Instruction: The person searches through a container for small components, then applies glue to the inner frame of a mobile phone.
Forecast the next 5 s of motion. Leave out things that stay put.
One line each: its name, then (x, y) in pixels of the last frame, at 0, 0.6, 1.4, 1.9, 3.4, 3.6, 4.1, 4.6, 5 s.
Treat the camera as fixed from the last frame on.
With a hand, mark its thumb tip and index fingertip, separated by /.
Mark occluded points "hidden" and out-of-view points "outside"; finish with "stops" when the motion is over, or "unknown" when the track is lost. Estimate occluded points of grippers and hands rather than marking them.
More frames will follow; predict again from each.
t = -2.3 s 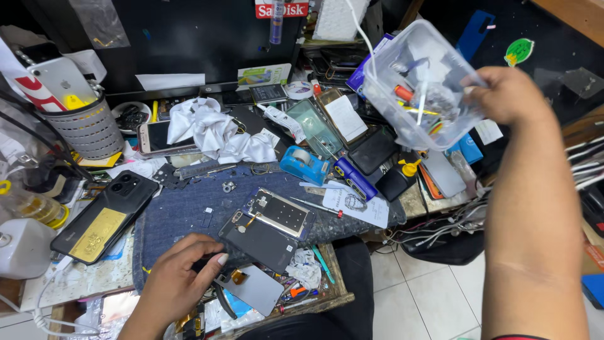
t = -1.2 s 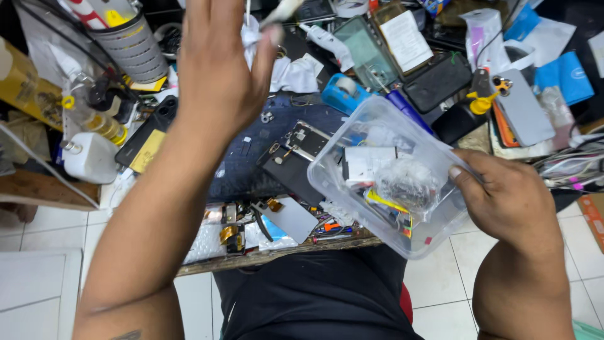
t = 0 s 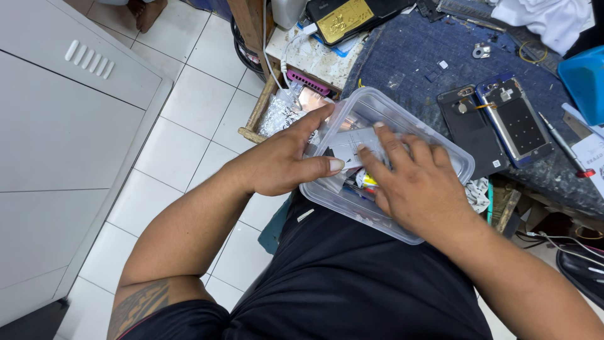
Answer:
clear plastic container: (387, 165) (392, 160) (379, 161) (378, 161) (382, 156) (379, 155) (379, 155) (380, 162) (386, 164)
white spool with crumpled plastic wrap: hidden hidden (399, 170) hidden (446, 149) (389, 149) (344, 131) (345, 139) (348, 139)
yellow glue tube: (368, 179) (387, 187) (386, 193) (385, 191) (449, 194) (398, 189) (354, 170) (354, 175) (360, 176)
small clear bag with white QR label: (357, 146) (362, 131) (374, 136) (376, 140) hidden hidden hidden (430, 167) (434, 180)
white phone battery: hidden hidden (357, 144) (360, 142) hidden hidden (383, 143) (384, 149) (389, 148)
left hand: (337, 168)/(332, 106) (336, 163)/(333, 104) (341, 160)/(330, 111) (336, 165)/(330, 110) (336, 161)/(338, 108) (328, 164)/(334, 111) (319, 164)/(328, 113) (321, 169)/(324, 114) (330, 172)/(329, 112)
right hand: (375, 194)/(359, 152) (379, 150)/(376, 133) (399, 137)/(386, 138) (386, 164)/(384, 134) (456, 171)/(459, 119) (397, 170)/(397, 130) (417, 171)/(406, 158) (430, 191)/(431, 168) (441, 194)/(450, 199)

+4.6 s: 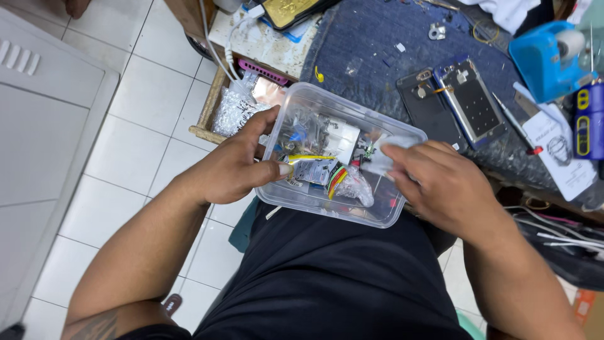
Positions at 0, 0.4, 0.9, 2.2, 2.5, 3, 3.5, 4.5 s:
clear plastic container: (340, 155) (345, 156) (338, 149) (371, 173) (370, 169) (367, 174) (359, 177) (356, 178)
white spool with crumpled plastic wrap: (300, 135) (303, 135) (293, 119) hidden hidden hidden hidden hidden
yellow glue tube: (315, 172) (321, 172) (315, 162) hidden hidden hidden (323, 207) hidden
small clear bag with white QR label: (389, 154) (394, 166) (328, 124) hidden hidden hidden hidden hidden
white phone battery: (342, 141) (346, 140) (347, 132) hidden (389, 150) (382, 151) (382, 159) hidden
left hand: (279, 171)/(276, 110) (289, 172)/(281, 108) (275, 170)/(280, 107) (402, 213)/(429, 184) (365, 168)/(364, 154) (354, 206)/(339, 187) (356, 173)/(363, 153) (365, 203)/(391, 149)
right hand: (392, 178)/(390, 154) (402, 180)/(411, 184) (406, 141)/(406, 124) (441, 207)/(446, 133) (447, 196)/(444, 131) (440, 196)/(437, 133) (432, 198)/(430, 134) (425, 198)/(426, 135)

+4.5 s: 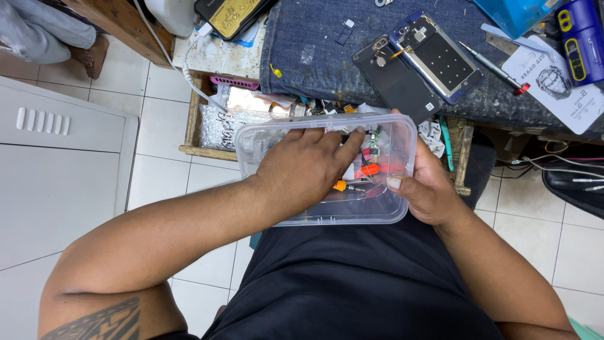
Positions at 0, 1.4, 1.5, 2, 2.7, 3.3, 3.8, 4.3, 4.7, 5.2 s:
clear plastic container: (327, 170) (323, 173) (324, 173) (332, 169) (328, 165) (337, 160) (326, 167) (341, 154) stops
yellow glue tube: hidden hidden hidden (275, 208) (270, 197) (281, 200) (297, 196) (342, 172) (384, 150) (373, 149)
white phone battery: hidden hidden hidden hidden hidden hidden (343, 140) (348, 136) (339, 135) (326, 134)
left hand: (340, 194)/(355, 136) (310, 204)/(325, 197) (312, 194)/(324, 181) (299, 167)/(323, 143) (283, 159)/(296, 142) (352, 154)/(380, 123) (292, 169)/(308, 139) (302, 148)/(300, 143) (372, 150)/(386, 123) (313, 169)/(308, 171)
right hand: (393, 179)/(393, 115) (389, 185)/(390, 119) (389, 183)/(390, 119) (390, 178)/(386, 120) (384, 173)/(377, 122) (389, 170)/(388, 117) (385, 172)/(376, 121) (392, 162)/(386, 109) (393, 162)/(385, 113) (391, 161)/(386, 108)

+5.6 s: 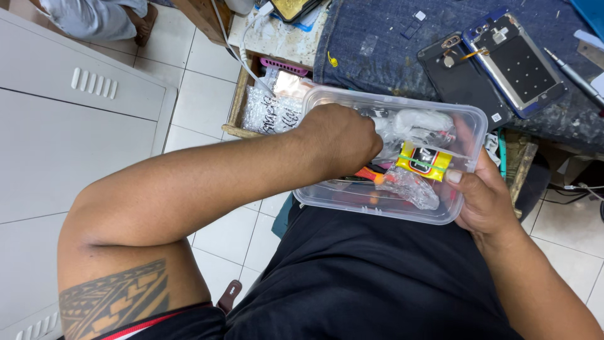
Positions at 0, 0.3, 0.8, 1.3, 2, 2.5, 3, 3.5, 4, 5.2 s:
clear plastic container: (391, 155) (390, 156) (394, 156) (391, 153) (389, 152) (388, 160) (386, 160) (381, 162) (381, 169) (389, 153)
yellow glue tube: (424, 161) (414, 168) (421, 170) (420, 167) (416, 168) (416, 175) (413, 175) (404, 176) (401, 183) (399, 185)
small clear bag with white QR label: hidden hidden hidden hidden hidden (437, 159) (439, 157) (427, 155) stops
left hand: (354, 156)/(353, 156) (353, 156)/(352, 157) (352, 148)/(358, 147) (350, 140)/(351, 141) (357, 132)/(360, 132) (357, 152)/(360, 149) (346, 158)/(348, 154) (333, 167)/(335, 161) (306, 188)/(314, 183) (353, 176)/(358, 175)
right hand: (446, 174)/(445, 116) (446, 178)/(445, 116) (445, 178)/(446, 114) (442, 178)/(445, 117) (440, 179)/(445, 117) (442, 182)/(442, 120) (439, 182)/(441, 119) (437, 182)/(439, 121) (434, 186)/(440, 125) (440, 178)/(443, 116)

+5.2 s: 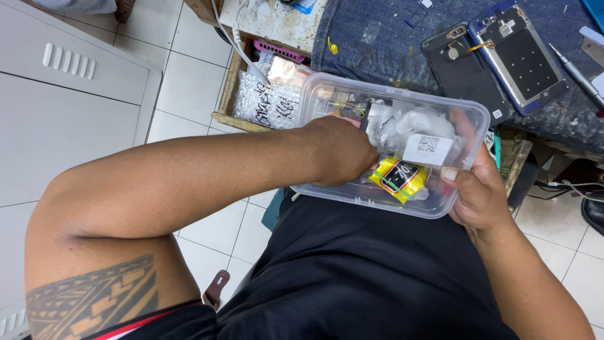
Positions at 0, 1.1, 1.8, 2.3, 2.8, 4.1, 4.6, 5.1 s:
clear plastic container: (390, 145) (392, 142) (384, 152) (388, 141) (377, 149) (382, 150) stops
small green circuit board: hidden hidden hidden hidden (404, 145) (400, 126) stops
left hand: (351, 169)/(356, 167) (363, 157)/(358, 157) (346, 169)/(345, 168) (360, 185)/(362, 168) (378, 147)/(390, 149) (381, 127)/(383, 127) (376, 123)/(403, 113) (376, 126)/(403, 116)

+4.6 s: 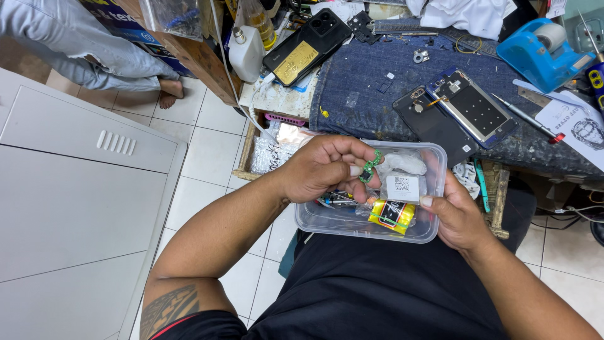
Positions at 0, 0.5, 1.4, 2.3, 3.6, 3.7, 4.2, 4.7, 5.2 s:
yellow glue tube: (392, 215) (391, 215) (392, 215) (391, 216) (385, 215) (383, 214) (388, 213) (387, 216) (378, 214)
small clear bag with white QR label: (403, 187) (403, 186) (403, 187) (402, 187) (394, 187) (394, 187) (398, 186) (398, 189) (390, 185)
small green circuit board: (370, 167) (371, 168) (375, 169) (383, 173) hidden hidden hidden hidden hidden
left hand: (356, 167)/(375, 158) (356, 169)/(376, 161) (360, 176)/(372, 164) (361, 178)/(375, 166) (334, 186)/(336, 183) (335, 181)/(337, 179) (338, 184)/(342, 177) (334, 196)/(349, 194) (327, 190)/(328, 188)
right hand: (425, 197)/(419, 154) (424, 198)/(419, 155) (425, 199)/(421, 156) (425, 199)/(420, 155) (416, 201)/(412, 153) (416, 201)/(413, 153) (418, 198)/(415, 155) (420, 199)/(415, 153) (410, 195)/(410, 150)

